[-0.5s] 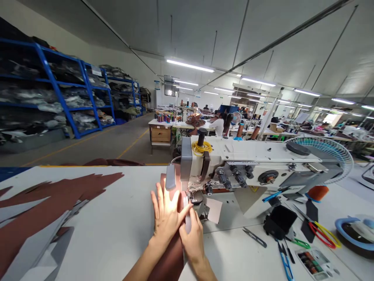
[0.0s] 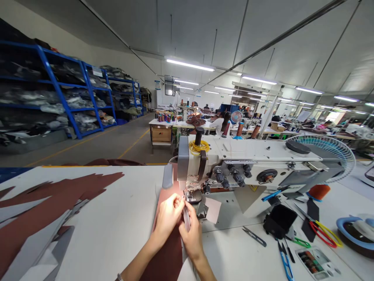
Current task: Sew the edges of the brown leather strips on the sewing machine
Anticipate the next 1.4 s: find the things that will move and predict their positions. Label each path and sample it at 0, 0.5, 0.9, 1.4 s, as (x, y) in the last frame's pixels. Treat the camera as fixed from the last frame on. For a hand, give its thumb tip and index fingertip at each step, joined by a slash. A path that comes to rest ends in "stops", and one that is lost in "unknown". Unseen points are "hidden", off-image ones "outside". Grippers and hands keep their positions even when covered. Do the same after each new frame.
brown leather strip with grey backing: (171, 248) (180, 250) stops
left hand: (184, 197)/(179, 207) (189, 206)/(191, 204) (191, 204)/(194, 198) (189, 208)/(194, 207)

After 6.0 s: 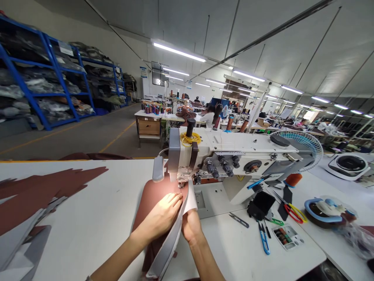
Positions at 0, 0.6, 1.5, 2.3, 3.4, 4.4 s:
brown leather strip with grey backing: (161, 209) (160, 202) (165, 195) (167, 190) (177, 200) (177, 193)
left hand: (176, 207)/(184, 200) (175, 211)/(184, 202) (172, 214)/(182, 207) (172, 209)/(178, 206) (173, 202)/(180, 198) (174, 198)/(179, 184)

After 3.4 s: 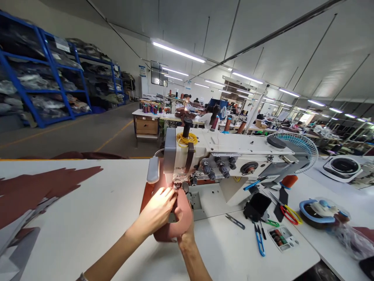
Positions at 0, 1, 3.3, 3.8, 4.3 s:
brown leather strip with grey backing: (172, 201) (173, 194) (155, 189) (155, 189) hidden
brown leather strip with grey backing: hidden hidden (130, 251) (131, 235) (162, 246)
left hand: (169, 204)/(176, 200) (170, 199)/(175, 185) unknown

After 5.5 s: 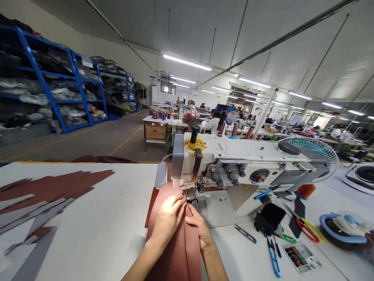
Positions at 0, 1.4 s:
right hand: (187, 220)/(183, 201) (191, 206)/(181, 207)

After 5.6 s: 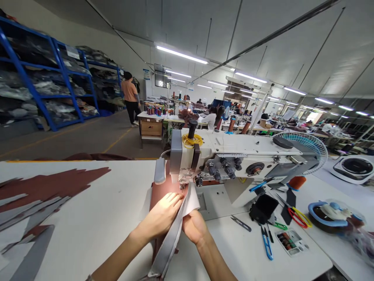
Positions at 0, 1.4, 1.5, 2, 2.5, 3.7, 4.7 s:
brown leather strip with grey backing: (167, 207) (168, 203) (168, 203) (170, 198) (175, 198) (178, 200) (181, 202)
left hand: (180, 212)/(186, 204) (177, 216)/(186, 208) (176, 215)/(184, 209) (177, 211)/(180, 211) (181, 210)/(183, 204) (182, 203)/(183, 200) (178, 198)/(181, 189)
right hand: (182, 206)/(181, 197) (182, 202)/(184, 198) (182, 202)/(184, 197) (182, 202)/(182, 197) (184, 200)/(184, 195) (189, 200)/(187, 197) unknown

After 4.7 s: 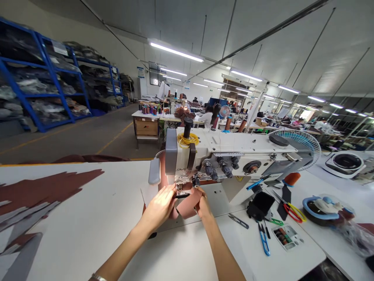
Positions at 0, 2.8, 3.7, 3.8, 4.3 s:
brown leather strip with grey backing: (178, 203) (156, 191) hidden hidden hidden
brown leather strip with grey backing: hidden (106, 275) (156, 241) (158, 242) (167, 242)
left hand: (175, 199)/(177, 189) (94, 244)/(98, 255) (172, 193)/(169, 203) (172, 193)/(170, 202) (177, 202)/(180, 197)

